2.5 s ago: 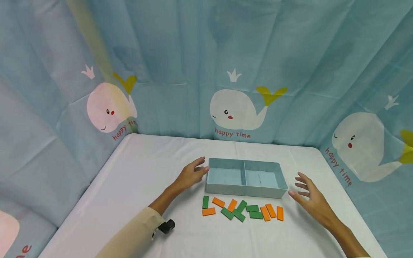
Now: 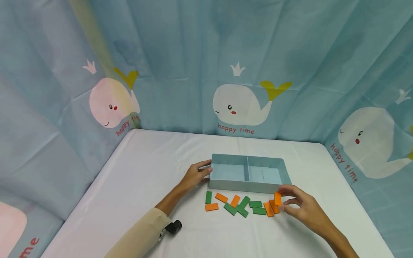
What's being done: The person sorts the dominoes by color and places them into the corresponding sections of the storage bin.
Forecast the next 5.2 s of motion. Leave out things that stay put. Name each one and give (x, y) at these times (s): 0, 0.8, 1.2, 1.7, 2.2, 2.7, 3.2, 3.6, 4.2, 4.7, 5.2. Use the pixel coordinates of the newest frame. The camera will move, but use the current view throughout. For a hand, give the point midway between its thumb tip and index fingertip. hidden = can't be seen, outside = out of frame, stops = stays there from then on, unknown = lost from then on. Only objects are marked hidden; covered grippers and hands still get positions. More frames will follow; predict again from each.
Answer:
orange domino: (278, 199) (257, 183) (248, 179) (237, 173) (229, 171) (224, 167) (222, 167) (219, 167) (218, 168) (215, 171) (215, 170)
right hand: (275, 199) (256, 183) (247, 179) (234, 173) (227, 170) (222, 166) (218, 164) (216, 165) stops

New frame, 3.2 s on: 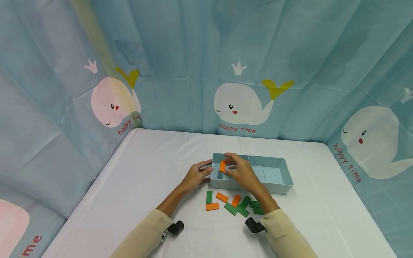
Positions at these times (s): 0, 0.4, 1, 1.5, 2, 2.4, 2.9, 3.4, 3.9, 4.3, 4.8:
orange domino: (223, 166) (220, 167) (218, 168) (215, 170) stops
right hand: (219, 164) (216, 165) (214, 166) (213, 166) (215, 165) (220, 166) (232, 171) (245, 182) (258, 190) (266, 194) (270, 201)

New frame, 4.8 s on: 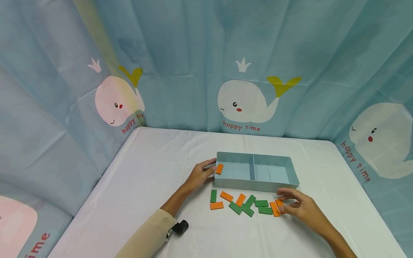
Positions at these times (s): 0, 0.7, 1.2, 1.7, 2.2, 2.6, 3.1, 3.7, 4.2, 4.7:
orange domino: (281, 206) (281, 206) (281, 206) (280, 205) (274, 199) (267, 193) (260, 182) (248, 175) (243, 170) (236, 170)
right hand: (275, 200) (277, 207) (277, 207) (276, 204) (272, 198) (265, 193) (258, 181) (246, 175) (240, 170) (232, 170)

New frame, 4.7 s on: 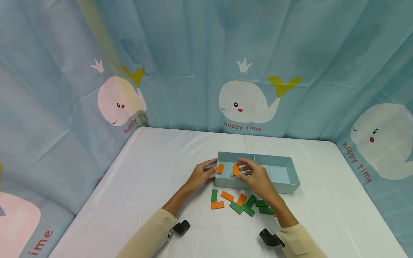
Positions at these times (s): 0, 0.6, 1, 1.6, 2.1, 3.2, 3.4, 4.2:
orange domino: (236, 170) (234, 167) (233, 167) (230, 168) (227, 170) stops
right hand: (233, 169) (231, 166) (229, 165) (226, 166) (226, 165) (224, 165) (224, 164) (235, 169)

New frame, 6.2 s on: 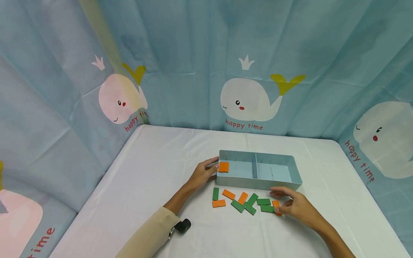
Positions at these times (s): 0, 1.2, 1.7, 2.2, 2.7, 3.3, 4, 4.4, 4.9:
orange domino: (277, 207) (277, 207) (276, 206) (272, 202) (266, 196) (256, 185) (246, 173) (242, 170) (239, 167)
right hand: (270, 201) (272, 205) (270, 202) (268, 200) (262, 194) (252, 184) (243, 171) (239, 168) (234, 164)

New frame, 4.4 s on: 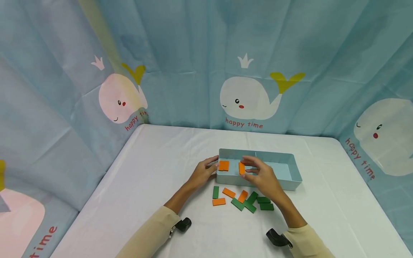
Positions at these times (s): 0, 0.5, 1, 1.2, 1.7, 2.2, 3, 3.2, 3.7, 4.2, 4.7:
orange domino: (242, 168) (239, 165) (236, 164) (235, 164) (232, 163) (230, 167) stops
right hand: (238, 167) (234, 163) (232, 162) (231, 162) (227, 161) (228, 161) (235, 162) (238, 164) (242, 173) (241, 187) (242, 192)

